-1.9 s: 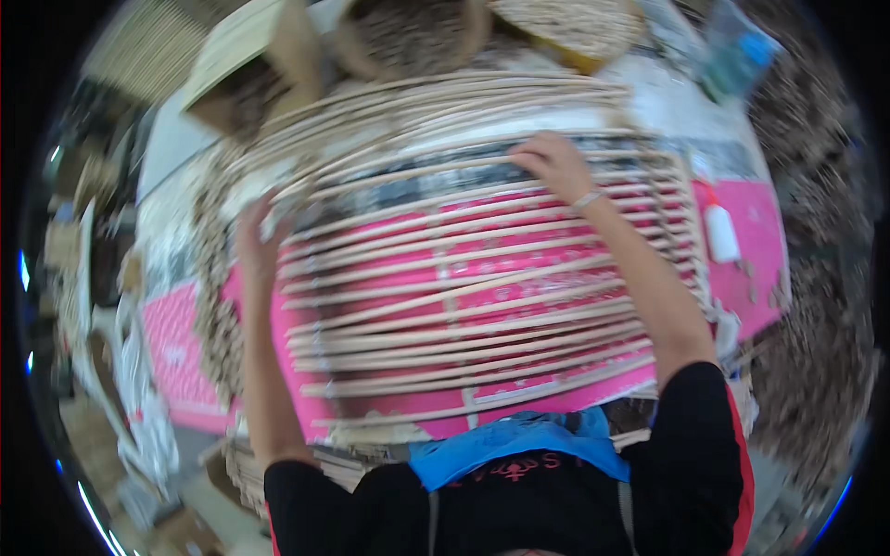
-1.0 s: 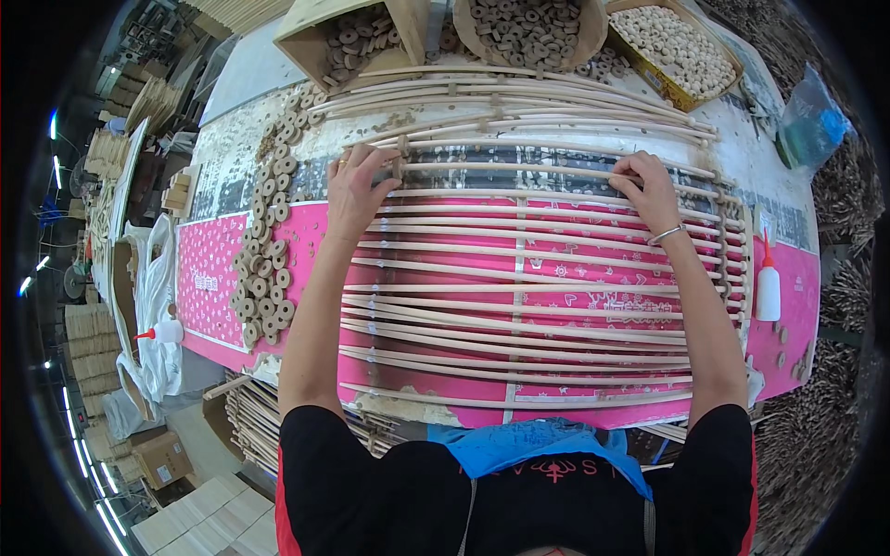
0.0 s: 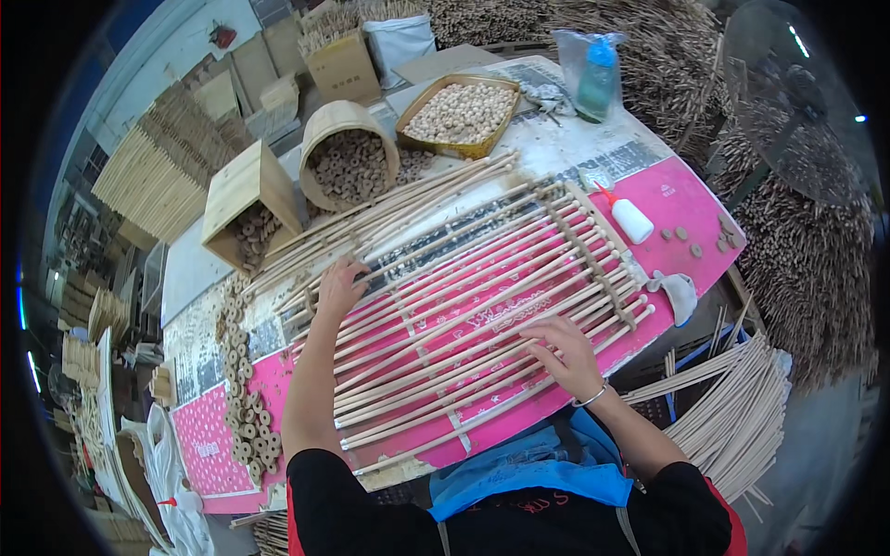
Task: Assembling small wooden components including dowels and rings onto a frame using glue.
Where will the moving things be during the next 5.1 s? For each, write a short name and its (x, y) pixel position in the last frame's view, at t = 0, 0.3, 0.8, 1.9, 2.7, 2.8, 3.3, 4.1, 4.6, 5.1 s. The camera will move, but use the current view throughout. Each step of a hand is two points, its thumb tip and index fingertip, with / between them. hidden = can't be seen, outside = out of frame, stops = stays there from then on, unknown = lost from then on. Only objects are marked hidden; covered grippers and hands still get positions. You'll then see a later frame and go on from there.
long wooden dowel with rings: (410, 239) (410, 239) (403, 237) (306, 277) (167, 399) (172, 397) (173, 377) stops
long wooden dowel with rings: (420, 247) (420, 247) (420, 247) (298, 288) (170, 400) (176, 397) (178, 377) stops
long wooden dowel with rings: (428, 267) (428, 267) (428, 267) (428, 267) (428, 267) (428, 267) (428, 267) (407, 276) (398, 268) (389, 270)
small brown wooden ring: (311, 314) (311, 314) hidden (239, 369) (198, 480) (198, 479) (195, 472) stops
small brown wooden ring: hidden hidden hidden hidden hidden hidden hidden (232, 363) (278, 331) (296, 322)
left hand: (365, 288)/(364, 272) (364, 275)/(359, 265) (347, 273)/(352, 260) (299, 312)/(297, 283) (189, 420)/(178, 410) (187, 428)/(177, 418) (188, 393)/(175, 380) (251, 372)/(243, 357) (266, 330)/(266, 319) (286, 316)/(265, 310)
right hand: (530, 348)/(525, 333) (550, 361)/(544, 346) (556, 372)/(550, 360) (498, 364)/(489, 356) (445, 354)/(436, 350) (446, 342)/(439, 338) (448, 275)/(447, 273) (445, 258)/(441, 254) (443, 252)/(437, 248) (436, 253)/(433, 248)

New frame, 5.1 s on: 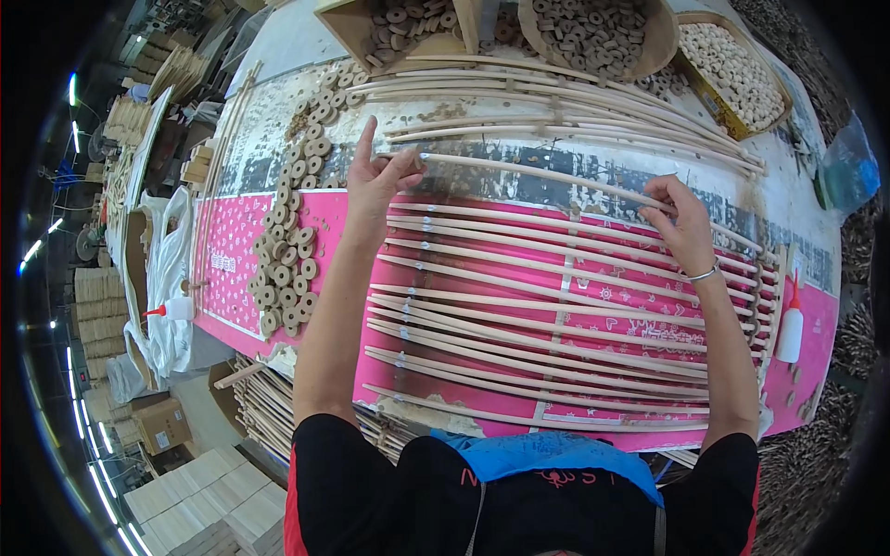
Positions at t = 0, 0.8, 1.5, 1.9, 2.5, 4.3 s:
long wooden dowel with rings: (581, 179) (610, 189) (590, 186) (589, 185) (584, 170) (230, 178)
small brown wooden ring: (414, 163) (424, 160) (444, 165) (442, 163) (420, 159) (214, 273)
left hand: (406, 151)/(376, 124) (413, 156)/(400, 129) (442, 176)/(447, 149) (440, 175)/(445, 150) (429, 182)/(429, 132) (325, 153)/(328, 132)
right hand: (646, 207)/(647, 197) (634, 196)/(640, 194) (644, 199)/(648, 193) (640, 205)/(647, 194) (641, 187)/(644, 184) (623, 238)/(619, 219)

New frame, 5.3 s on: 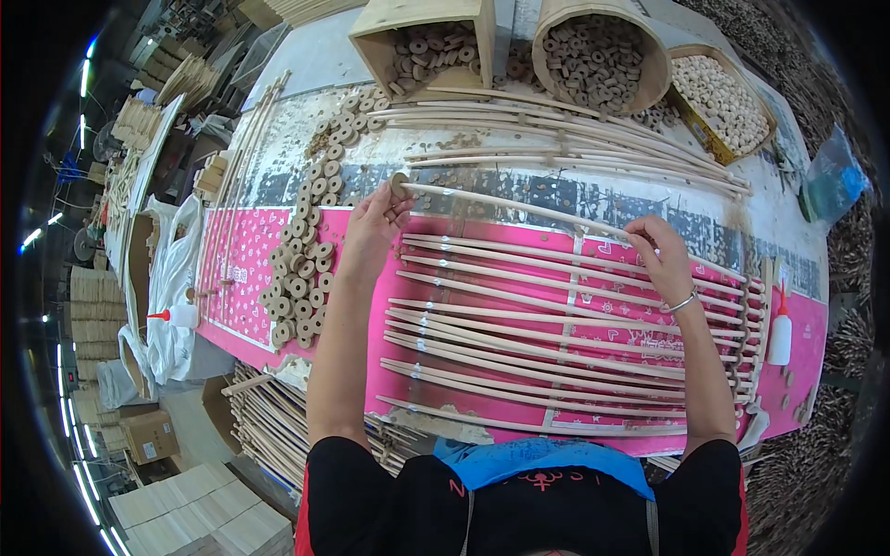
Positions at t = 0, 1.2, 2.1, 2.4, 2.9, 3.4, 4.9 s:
long wooden dowel with rings: (591, 222) (602, 233) (589, 236) (590, 237) (538, 219) (229, 183) (245, 191)
long wooden dowel with rings: (584, 259) (584, 259) (584, 259) (584, 259) (584, 259) (584, 259) (589, 231)
small brown wooden ring: (399, 183) (419, 199) (451, 225) (453, 228) (361, 228) (220, 285) (226, 282)
left hand: (382, 184)/(402, 185) (412, 192)/(422, 193) (445, 240)/(452, 210) (446, 242)/(452, 213) (460, 248)/(473, 198) (228, 207)/(225, 192) (364, 202)/(352, 193)
right hand: (633, 236)/(633, 232) (615, 239)/(618, 234) (620, 254)/(621, 248) (620, 258)/(623, 255) (570, 225)/(576, 217) (527, 255)/(517, 234) (637, 246)/(638, 237)

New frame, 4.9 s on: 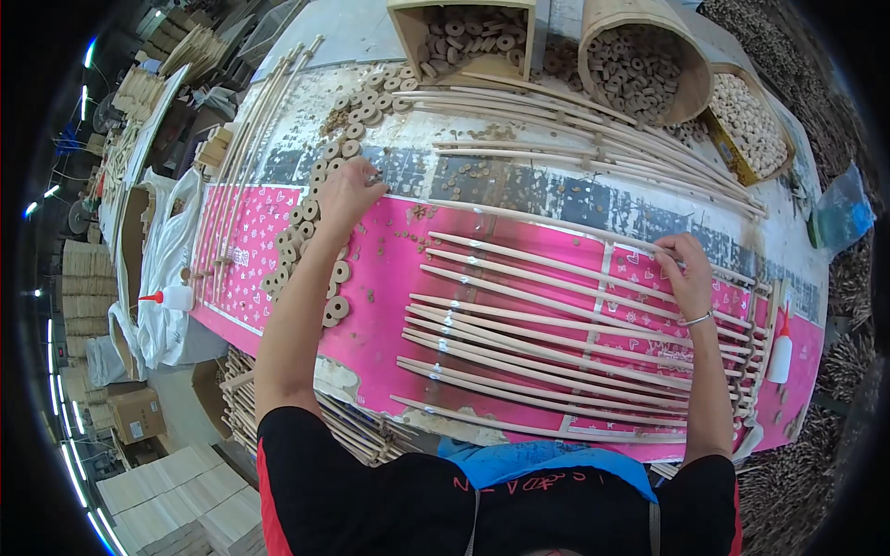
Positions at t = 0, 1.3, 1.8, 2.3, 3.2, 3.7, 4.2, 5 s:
long wooden dowel with rings: (612, 236) (616, 216) (626, 224) (620, 224) (617, 222) (486, 96) (257, 165) (274, 168)
small brown wooden ring: (373, 178) (465, 181) (492, 183) (502, 188) (493, 190) (250, 245) (226, 264) (248, 266)
left hand: (383, 187)/(370, 176) (454, 176)/(404, 149) (463, 176)/(419, 138) (481, 198)/(488, 159) (483, 207)/(490, 174) (343, 183)/(357, 148) (248, 189)/(248, 177) (358, 171)/(354, 155)
right hand: (661, 257)/(663, 249) (658, 236)/(661, 231) (649, 233)/(653, 235) (654, 247)/(660, 235) (660, 238)/(662, 236) (572, 199)/(572, 153) (617, 255)/(615, 238) (655, 276)/(655, 263)

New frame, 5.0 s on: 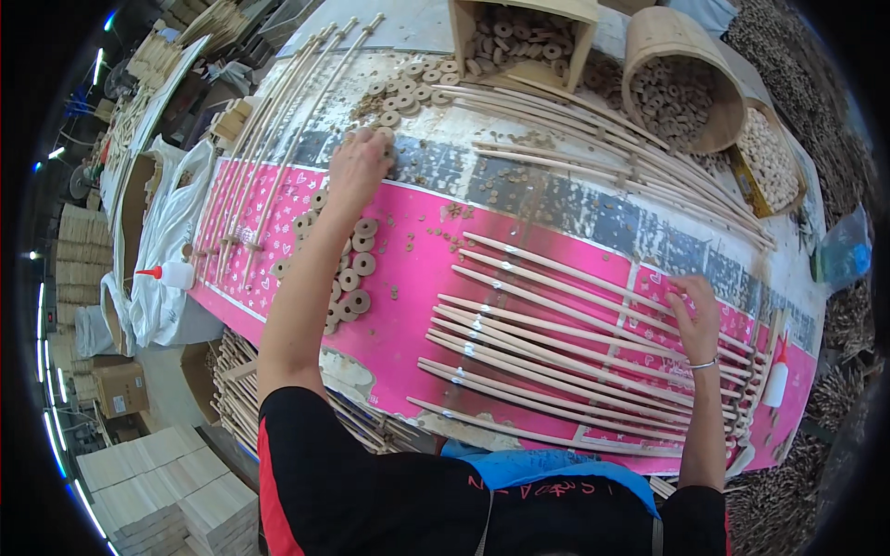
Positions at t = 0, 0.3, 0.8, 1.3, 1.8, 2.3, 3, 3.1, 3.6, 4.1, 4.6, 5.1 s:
long wooden dowel with rings: (630, 293) (629, 288) (634, 266) (638, 261) (644, 252) (649, 255) (644, 248) (647, 248) (637, 228) (272, 108) (274, 145) (281, 153)
small brown wooden ring: (381, 139) (391, 135) (458, 195) (469, 193) (520, 203) (529, 208) (535, 204) (538, 205) (366, 216) (220, 242) (231, 238) (244, 238)
left hand: (388, 157)/(385, 140) (398, 148)/(392, 136) (439, 189)/(452, 183) (446, 182)/(463, 180) (495, 189)/(502, 190) (491, 187)/(495, 191) (517, 216)/(525, 187) (520, 216)/(528, 188) (556, 229)/(584, 182) (263, 143)/(262, 125) (265, 163)/(263, 152) (387, 168)/(369, 160)
right hand: (673, 295)/(675, 283) (671, 301)/(673, 291) (671, 289)/(673, 286) (674, 284)/(676, 280) (676, 269)/(679, 266) (665, 263)/(667, 264) (668, 262)/(672, 261) (669, 264)/(674, 261) (673, 248)/(679, 241) (619, 261)/(622, 237) (660, 283)/(661, 269) (653, 315)/(655, 307)

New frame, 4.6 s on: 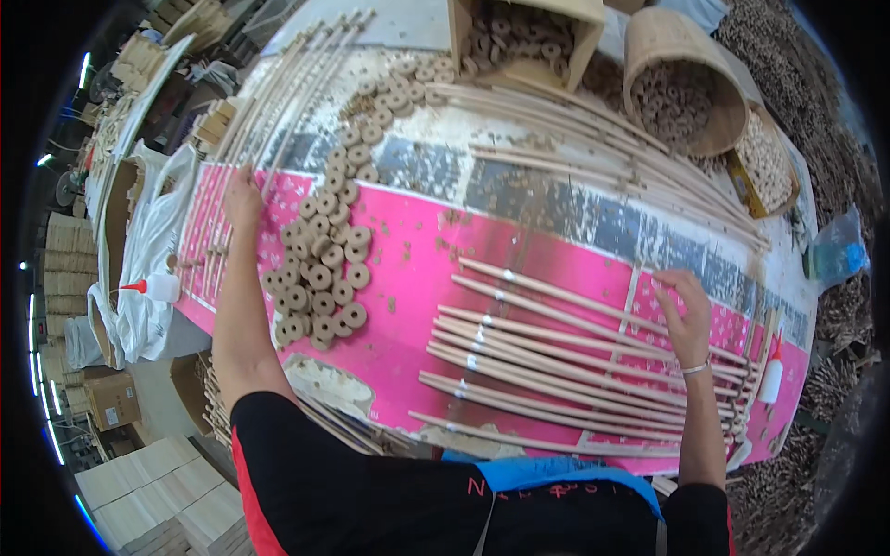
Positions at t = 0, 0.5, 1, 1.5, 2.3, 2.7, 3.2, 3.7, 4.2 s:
long wooden dowel with rings: (629, 317) (626, 314) (628, 278) (568, 239) (574, 238) (572, 246) (502, 286) (489, 312) (554, 304)
small brown wooden ring: hidden (365, 159) (389, 163) (410, 183) (453, 225) (432, 240) (321, 326) (324, 343) (337, 315)
left hand: (252, 171)/(249, 160) (379, 177)/(360, 168) (397, 168)/(395, 151) (416, 195)/(429, 184) (462, 218)/(392, 173) (453, 245)/(382, 192) (329, 340)/(271, 287) (321, 356)/(265, 308) (338, 325)/(288, 275)
right hand: (659, 291)/(659, 277) (651, 321)/(653, 314) (659, 304)/(658, 295) (644, 277)/(642, 268) (659, 260)/(658, 253) (654, 265)/(653, 257) (599, 271)/(605, 270) (572, 314)/(581, 306) (588, 321)/(593, 308)

